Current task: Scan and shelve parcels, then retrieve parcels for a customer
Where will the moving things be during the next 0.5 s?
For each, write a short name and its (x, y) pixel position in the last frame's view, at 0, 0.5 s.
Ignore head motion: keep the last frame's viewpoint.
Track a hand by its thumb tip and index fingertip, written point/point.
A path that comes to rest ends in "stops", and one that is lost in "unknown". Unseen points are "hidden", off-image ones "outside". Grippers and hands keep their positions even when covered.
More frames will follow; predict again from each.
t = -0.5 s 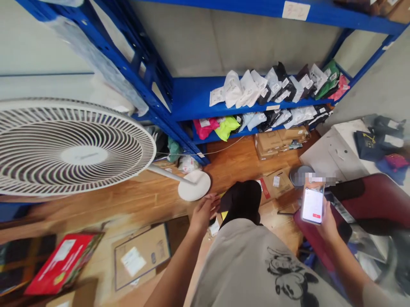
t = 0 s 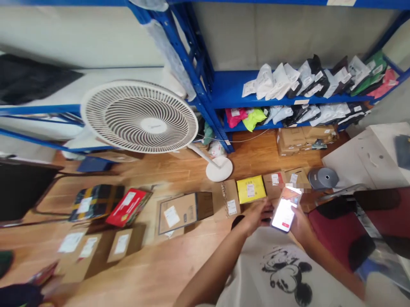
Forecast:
smartphone with lit screen: (286, 209) (222, 267)
left hand: (268, 197)/(273, 203) (203, 278)/(223, 247)
right hand: (288, 206)/(288, 200) (224, 256)/(226, 248)

